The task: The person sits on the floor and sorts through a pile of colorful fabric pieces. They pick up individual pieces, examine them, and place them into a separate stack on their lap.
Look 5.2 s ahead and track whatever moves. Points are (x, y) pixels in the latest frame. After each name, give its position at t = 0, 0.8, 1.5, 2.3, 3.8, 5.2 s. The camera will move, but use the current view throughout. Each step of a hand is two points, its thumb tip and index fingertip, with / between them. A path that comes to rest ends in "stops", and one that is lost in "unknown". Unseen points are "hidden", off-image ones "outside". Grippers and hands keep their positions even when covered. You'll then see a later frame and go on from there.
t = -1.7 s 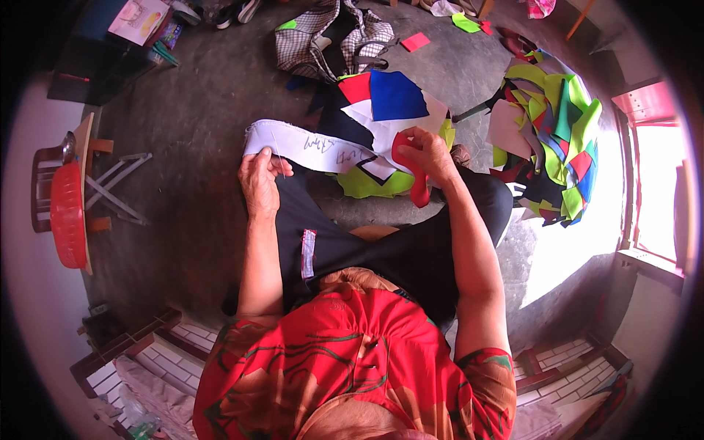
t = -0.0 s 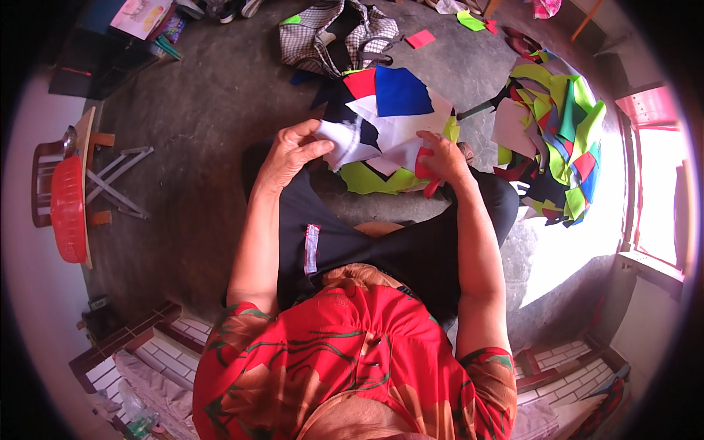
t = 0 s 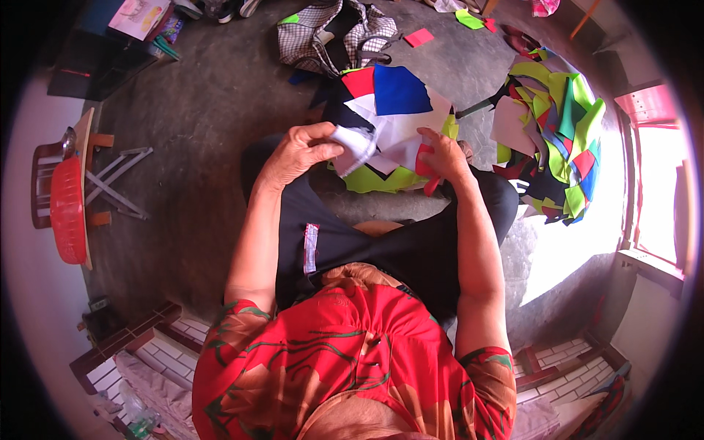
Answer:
white fabric strip with handwriting: (354, 148) (379, 167) (375, 167) (366, 161) (370, 164) (355, 176)
red fabric piece: (427, 165) (442, 142) (433, 166) (427, 173) (432, 136) (437, 135)
left hand: (338, 149)/(340, 143) (352, 160)/(337, 146) (345, 167)/(334, 157) (333, 158)/(332, 152) (385, 170)/(389, 146) (384, 174)/(389, 157)
right hand: (424, 155)/(419, 130) (447, 132)/(449, 114) (427, 156)/(419, 138) (422, 159)/(426, 155) (448, 120)/(448, 109) (428, 149)/(428, 139)

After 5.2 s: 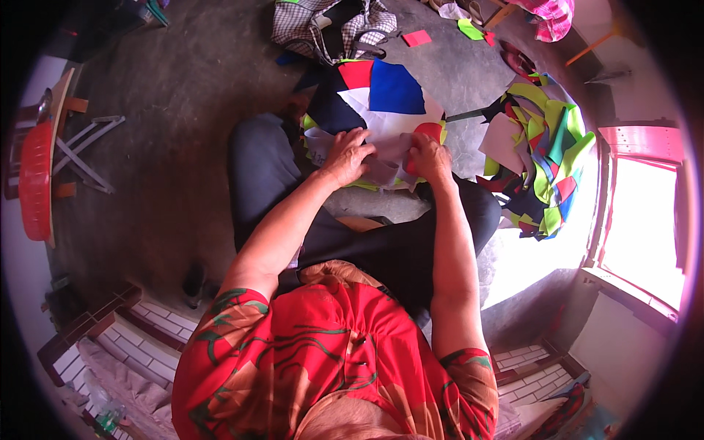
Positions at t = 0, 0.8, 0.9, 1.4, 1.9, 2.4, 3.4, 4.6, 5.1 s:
white fabric strip with handwriting: (372, 170) (372, 170) (372, 170) (372, 170) (372, 170) (372, 170) (372, 170) (354, 170) (354, 168)
pale lavender fabric piece: hidden (382, 155) (382, 155) (383, 142) (389, 148) (385, 144) (378, 124) stops
left hand: (366, 169)/(374, 154) (364, 167)/(364, 163) (364, 168)/(365, 164) (363, 166)/(365, 161) (359, 158)/(364, 156) (350, 149)/(361, 142) (338, 139)/(342, 122) (318, 149)/(320, 146) (320, 146)/(320, 144)
right hand: (414, 151)/(415, 141) (393, 153)/(402, 142) (390, 153)/(398, 143) (398, 135)/(397, 131) (406, 156)/(406, 143) (403, 154)/(400, 147) (391, 167)/(390, 152) (405, 169)/(397, 158) (408, 169)/(399, 163)

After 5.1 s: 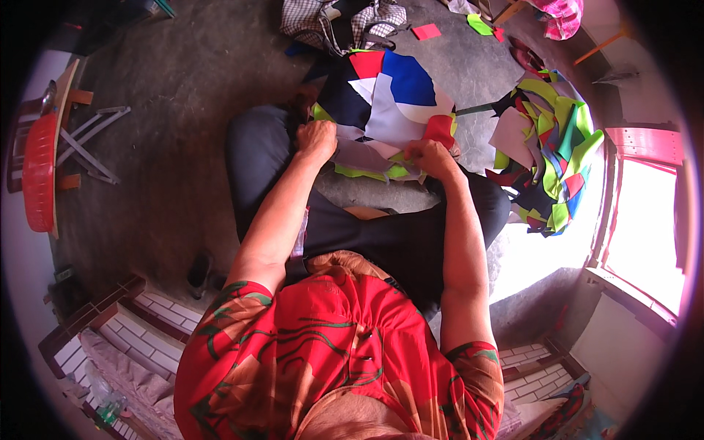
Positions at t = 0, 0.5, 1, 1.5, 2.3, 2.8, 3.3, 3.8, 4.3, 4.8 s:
left hand: (329, 136)/(329, 135) (330, 138)/(327, 136) (332, 138)/(328, 137) (331, 138)/(327, 138) (331, 133)/(328, 132) (362, 142)/(370, 125) (361, 159)/(377, 136) stops
right hand: (417, 161)/(408, 154) (412, 161)/(413, 149) (406, 161)/(407, 150) (406, 156)/(408, 153) (395, 149)/(402, 146) (398, 141)/(399, 138) (426, 133)/(436, 115) (558, 165)/(578, 154) (558, 151)/(567, 147) (571, 156)/(569, 157)

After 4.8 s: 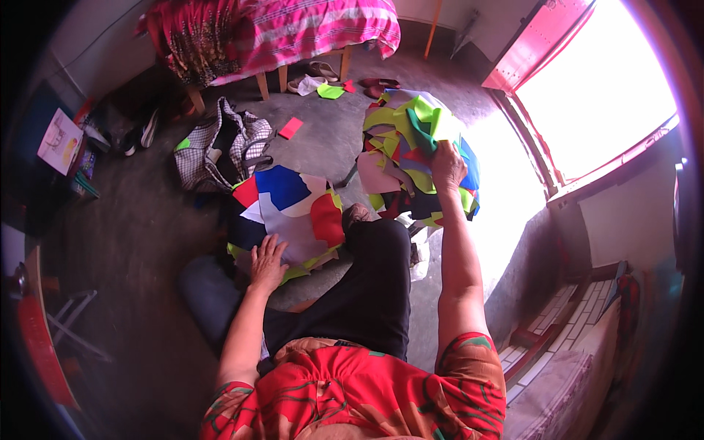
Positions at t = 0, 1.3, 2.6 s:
dark green fabric piece: (422, 129) (285, 237) (267, 231)
lime green fabric piece: (441, 123) (288, 261) (306, 242)
left hand: (286, 267)/(285, 244) (248, 231)/(269, 226) (255, 230)/(266, 225)
right hand: (439, 145)/(440, 147) (301, 211)/(287, 221) (306, 216)/(304, 216)

